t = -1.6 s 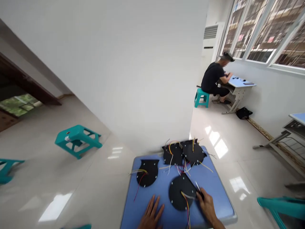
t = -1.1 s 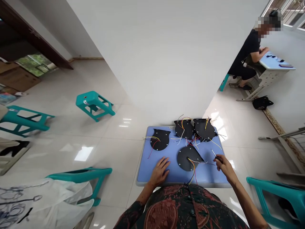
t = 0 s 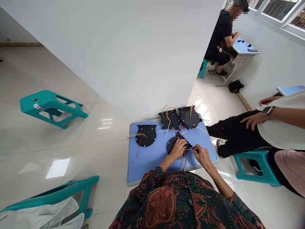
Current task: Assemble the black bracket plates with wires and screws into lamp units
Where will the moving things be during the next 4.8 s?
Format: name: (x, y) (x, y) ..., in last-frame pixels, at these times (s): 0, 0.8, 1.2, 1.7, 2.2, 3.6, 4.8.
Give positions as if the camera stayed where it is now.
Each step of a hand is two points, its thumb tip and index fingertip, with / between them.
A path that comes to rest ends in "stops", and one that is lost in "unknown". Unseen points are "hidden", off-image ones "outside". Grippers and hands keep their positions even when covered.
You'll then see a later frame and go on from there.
small black-handled screwdriver: (194, 149) (187, 141) (191, 143) (189, 143) (190, 143) (190, 145) (189, 146)
right hand: (194, 150)/(192, 148) (189, 145)/(188, 142) (192, 144)/(191, 143) (195, 145)/(188, 145) (191, 143)/(190, 143) (194, 146)/(189, 147) (194, 147)/(188, 148)

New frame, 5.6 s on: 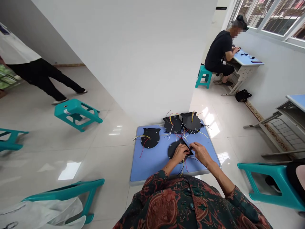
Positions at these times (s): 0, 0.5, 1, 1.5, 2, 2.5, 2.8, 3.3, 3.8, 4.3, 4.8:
small black-handled screwdriver: (190, 148) (190, 149) (191, 148) (191, 148) (190, 147) (186, 141) (184, 139) (181, 136) (184, 137) (181, 138) (179, 138)
left hand: (189, 152)/(189, 152) (189, 153)/(189, 152) (188, 153)/(190, 152) (188, 151)/(189, 152) (159, 150)/(159, 151) (152, 161)/(153, 160) (170, 148)/(171, 145) (180, 144)/(182, 142) stops
right hand: (194, 149)/(189, 149) (194, 150)/(189, 152) (194, 149)/(190, 148) (191, 148)/(189, 147) (190, 146)/(190, 147) (186, 140)/(186, 141) (184, 139)/(183, 140) (183, 140)/(180, 142) (187, 139)/(183, 140) (182, 140)/(182, 139) (183, 141)/(179, 140)

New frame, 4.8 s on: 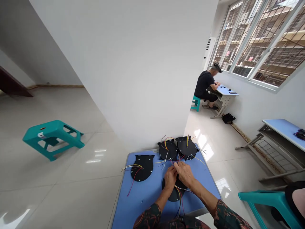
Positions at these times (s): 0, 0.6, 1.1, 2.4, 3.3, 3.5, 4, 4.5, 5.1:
right hand: (179, 169)/(175, 169) (180, 168)/(177, 167) (179, 165)/(179, 163) (178, 169)/(178, 164) stops

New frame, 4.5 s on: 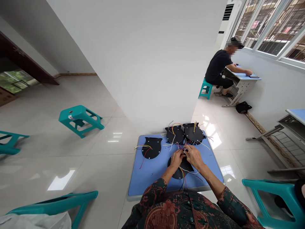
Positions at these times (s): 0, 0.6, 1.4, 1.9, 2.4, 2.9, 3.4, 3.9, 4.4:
small black-handled screwdriver: (185, 150) (185, 150) (185, 150) (185, 150) (188, 150) (189, 150) (192, 150) (192, 155) (194, 156)
right hand: (186, 151)/(183, 150) (185, 151)/(184, 150) (186, 151)/(184, 151) (186, 151)/(183, 151) (190, 148)/(188, 149) (190, 148)/(190, 148) (193, 148)/(192, 148) (193, 152)/(192, 153) (195, 153)/(194, 153)

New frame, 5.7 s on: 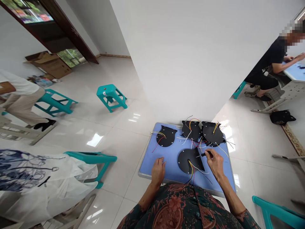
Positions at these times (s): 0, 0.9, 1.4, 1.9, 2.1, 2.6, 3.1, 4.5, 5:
black bracket plate with wires: (190, 161) (196, 169) (197, 169) (196, 168) (197, 169) (198, 168) (197, 167) hidden (195, 166)
left hand: (164, 162)/(165, 158) (191, 156)/(195, 153) (191, 156)/(195, 153) (191, 156)/(195, 153) (191, 156)/(195, 153) (194, 158)/(196, 151) (198, 184)/(200, 161) unknown
right hand: (205, 151)/(204, 152) (210, 156)/(207, 156) (209, 156)/(207, 156) (208, 156)/(205, 156) (208, 155)/(204, 156) (207, 156)/(201, 157) (204, 154)/(201, 153) (205, 157)/(203, 155) (206, 155)/(204, 155)

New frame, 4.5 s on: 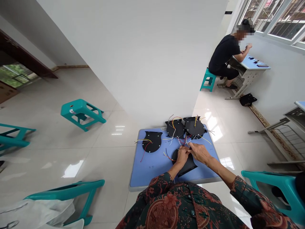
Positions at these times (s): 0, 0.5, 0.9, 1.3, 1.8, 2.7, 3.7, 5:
small black-handled screwdriver: (189, 148) (190, 147) (190, 147) (192, 147) (192, 148) (191, 148) (199, 151) (199, 151)
right hand: (192, 149)/(190, 149) (192, 148)/(190, 148) (193, 148)/(191, 149) (190, 148)/(191, 149) (193, 148)/(191, 148) (194, 150)/(188, 148) (203, 149)/(200, 148) (202, 149)/(202, 148)

